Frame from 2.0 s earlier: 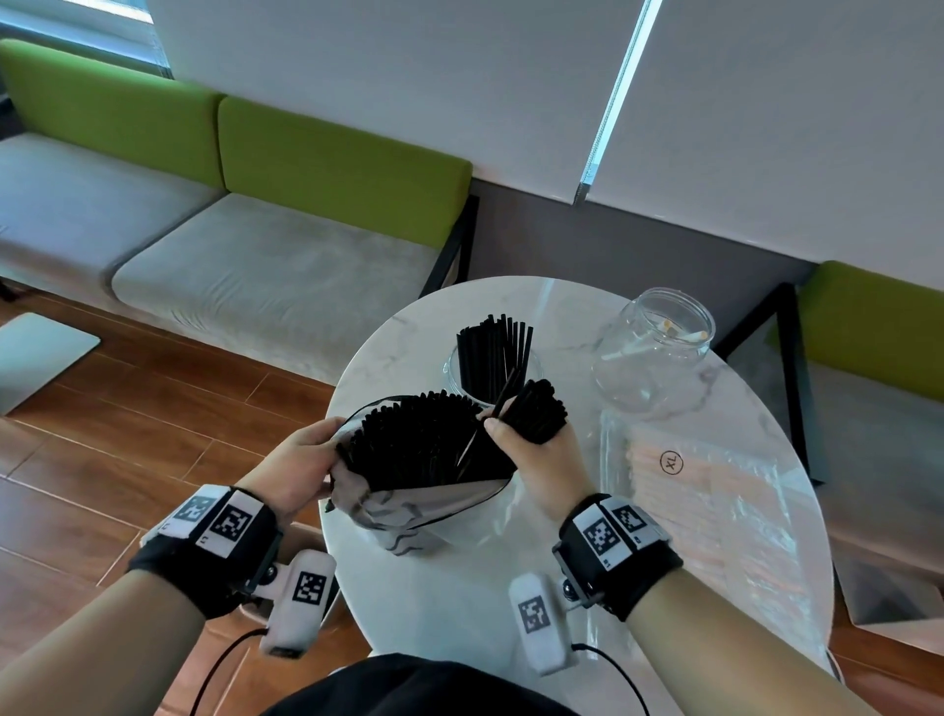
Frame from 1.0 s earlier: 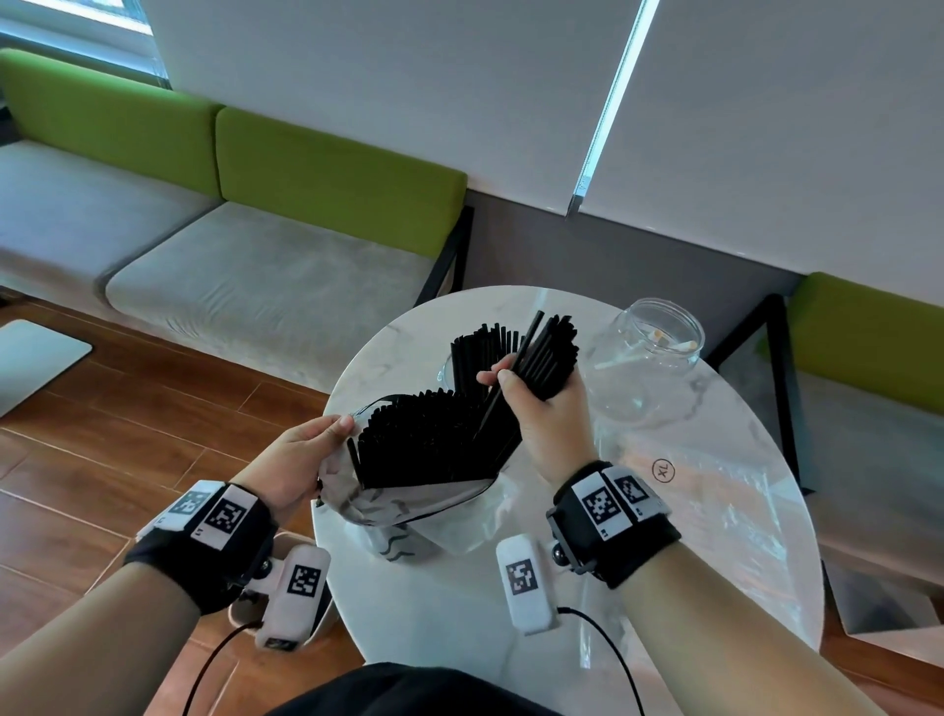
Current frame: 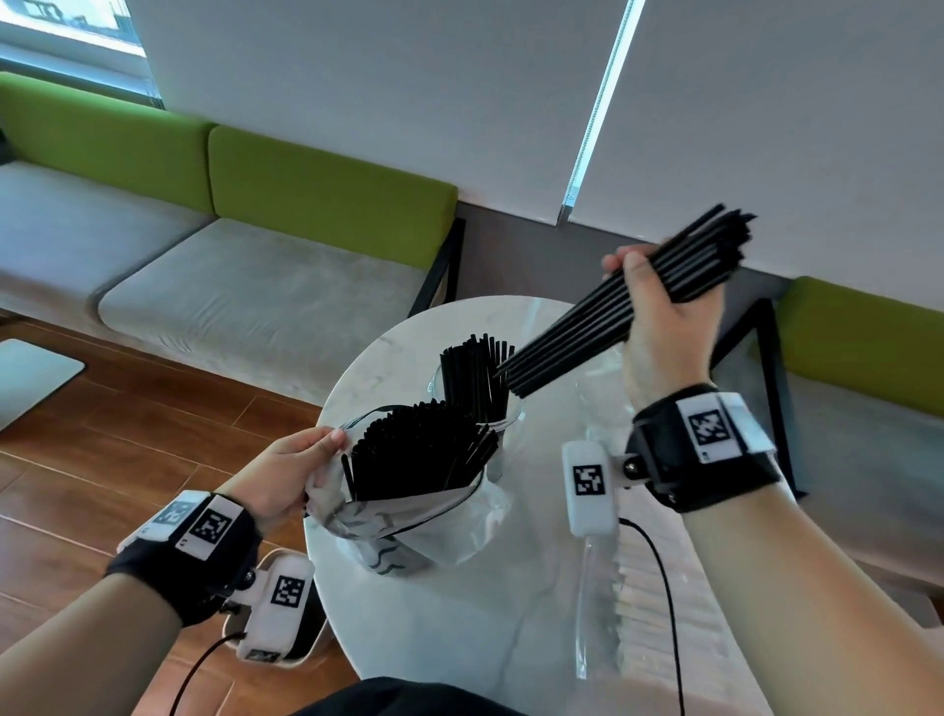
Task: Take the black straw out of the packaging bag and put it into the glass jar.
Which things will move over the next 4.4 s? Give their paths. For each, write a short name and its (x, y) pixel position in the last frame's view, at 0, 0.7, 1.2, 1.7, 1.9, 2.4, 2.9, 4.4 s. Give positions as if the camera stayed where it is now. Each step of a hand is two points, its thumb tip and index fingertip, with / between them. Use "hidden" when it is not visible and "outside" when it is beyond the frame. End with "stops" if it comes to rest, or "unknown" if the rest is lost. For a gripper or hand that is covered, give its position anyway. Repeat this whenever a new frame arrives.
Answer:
bunch of black straws: (624, 304) (506, 372) (490, 382) hidden hidden hidden hidden hidden
left hand: (343, 428)/(356, 448) (344, 425)/(356, 447) (341, 427)/(356, 449) (341, 430)/(356, 451) (341, 431)/(354, 452) (338, 427)/(350, 452) (336, 429)/(348, 454) (357, 442)/(374, 451)
right hand: (632, 261)/(640, 255) (489, 355)/(492, 362) (496, 355)/(491, 337) (448, 370)/(478, 310) (423, 381)/(429, 325) (476, 338)/(480, 336) (483, 334)/(484, 335) (491, 480)/(478, 444)

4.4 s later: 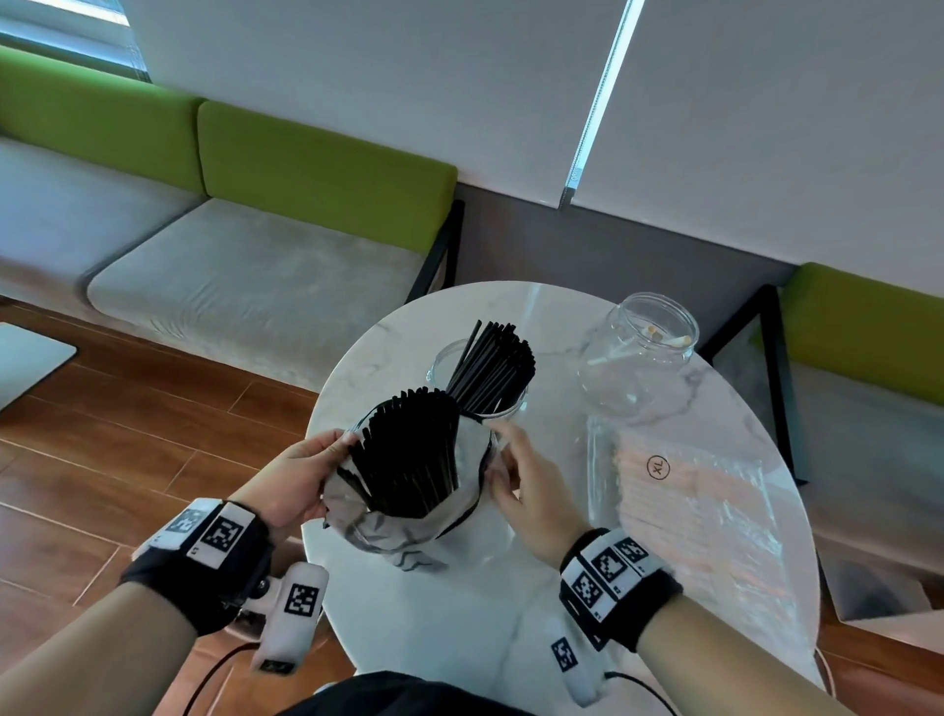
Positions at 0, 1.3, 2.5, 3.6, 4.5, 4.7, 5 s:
bunch of black straws: hidden (476, 467) (518, 343) (464, 379) hidden hidden hidden
right hand: (491, 474)/(478, 437) (435, 473)/(464, 467) (506, 305)/(516, 307) (442, 364)/(446, 351) (437, 359)/(445, 335) (445, 357)/(454, 332) (452, 340)/(463, 315)

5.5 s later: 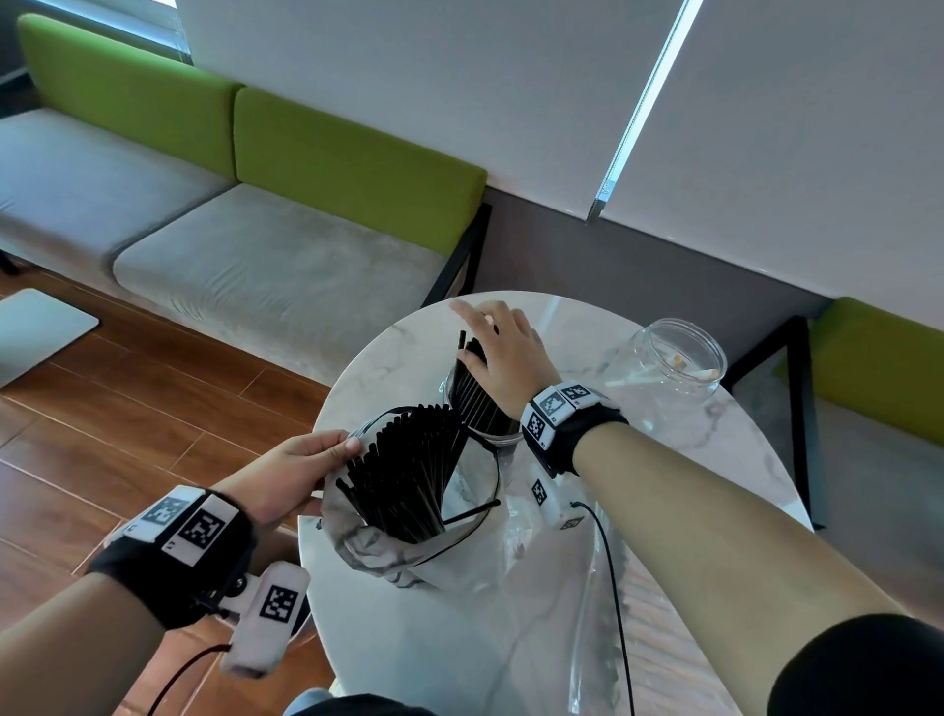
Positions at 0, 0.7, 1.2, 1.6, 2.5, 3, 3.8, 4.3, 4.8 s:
clear plastic packaging bag: (419, 518) (420, 520) (417, 528) (399, 528) (423, 521) stops
bunch of black straws: hidden hidden hidden hidden (504, 477) (622, 383) (504, 386) (475, 394) hidden
left hand: (361, 443)/(377, 459) (361, 445)/(378, 458) (369, 442)/(380, 462) (374, 443)/(390, 458) (376, 441)/(385, 457) (371, 440)/(383, 458) (367, 439)/(383, 454) (382, 432)/(389, 454) (373, 433)/(383, 453)
right hand: (462, 353)/(456, 308) (526, 379)/(516, 382) (457, 461)/(462, 461) (397, 568)/(487, 423) (491, 449)/(498, 452) (657, 317)/(677, 320) (483, 373)/(531, 314) (458, 378)/(454, 357) (486, 399)/(487, 364)

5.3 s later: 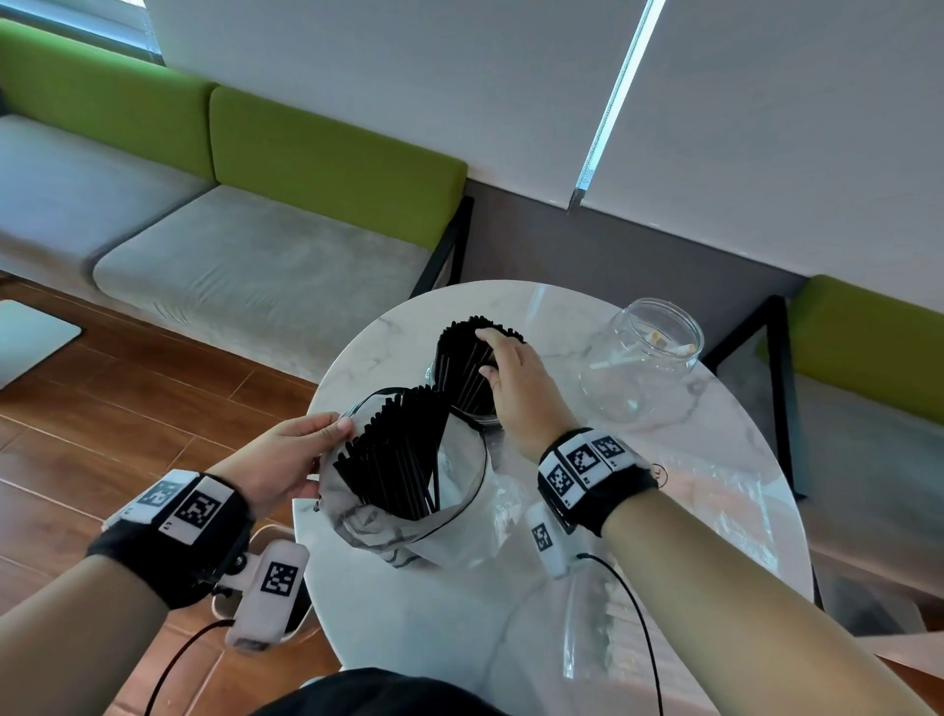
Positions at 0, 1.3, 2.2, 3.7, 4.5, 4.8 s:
bunch of black straws: hidden hidden hidden hidden (480, 454) (535, 415)
right hand: (491, 365)/(480, 328) (435, 355)/(451, 313) (440, 356)/(434, 341) (411, 487)/(454, 414) (453, 424)/(470, 425) (547, 349)/(565, 346)

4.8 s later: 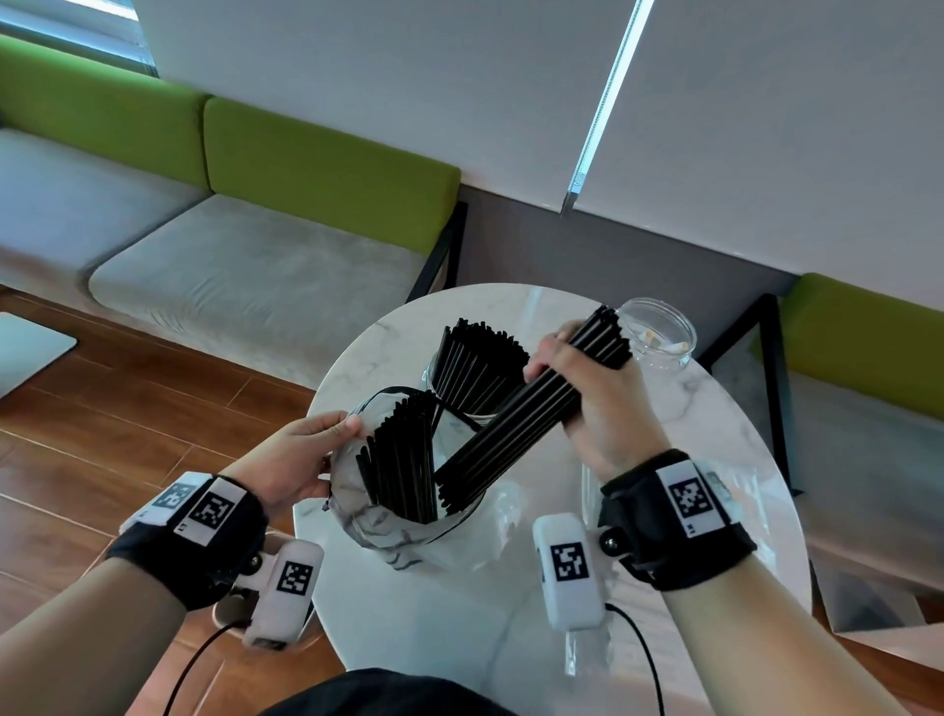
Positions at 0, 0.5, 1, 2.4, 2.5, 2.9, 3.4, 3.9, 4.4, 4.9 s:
bunch of black straws: (531, 412) (556, 337) (590, 329) (551, 321) (546, 337) (537, 322) (485, 360) (477, 368) hidden hidden
right hand: (541, 347)/(558, 344) (592, 267)/(596, 283) (635, 253)/(646, 268) (544, 268)/(565, 278) (529, 292)/(556, 297) (528, 269)/(538, 284) (470, 306)/(477, 313) (482, 329)/(482, 297) (440, 363)/(432, 330) (465, 379)/(480, 315)

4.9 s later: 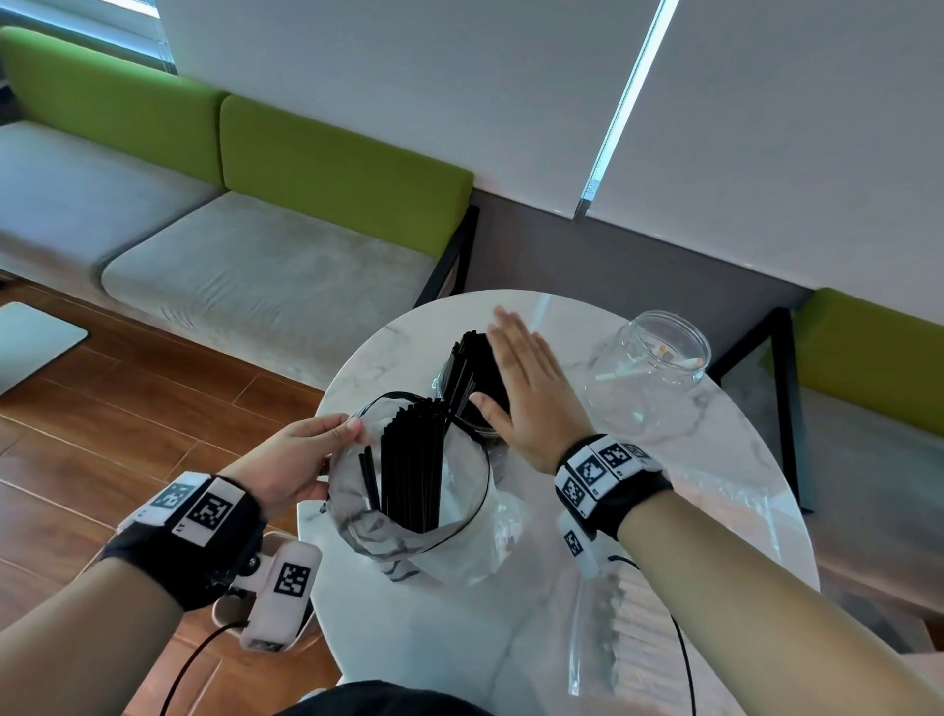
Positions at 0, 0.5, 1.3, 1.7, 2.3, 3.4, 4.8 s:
clear plastic packaging bag: (417, 505) (414, 502) (410, 499) (410, 501) (412, 500) (401, 528) (458, 534)
bunch of black straws: (413, 465) (413, 465) (413, 465) (413, 465) (413, 465) (435, 481) (555, 460)
left hand: (372, 415)/(378, 438) (358, 419)/(372, 438) (353, 420)/(370, 434) (352, 421)/(370, 436) (354, 422)/(372, 439) (379, 467)/(392, 471) (405, 478)/(403, 500)
right hand: (476, 390)/(493, 326) (436, 382)/(442, 325) (448, 350)/(472, 330) (451, 347)/(453, 335) (459, 388)/(457, 358) (392, 491)/(441, 420) (507, 475)/(511, 476)

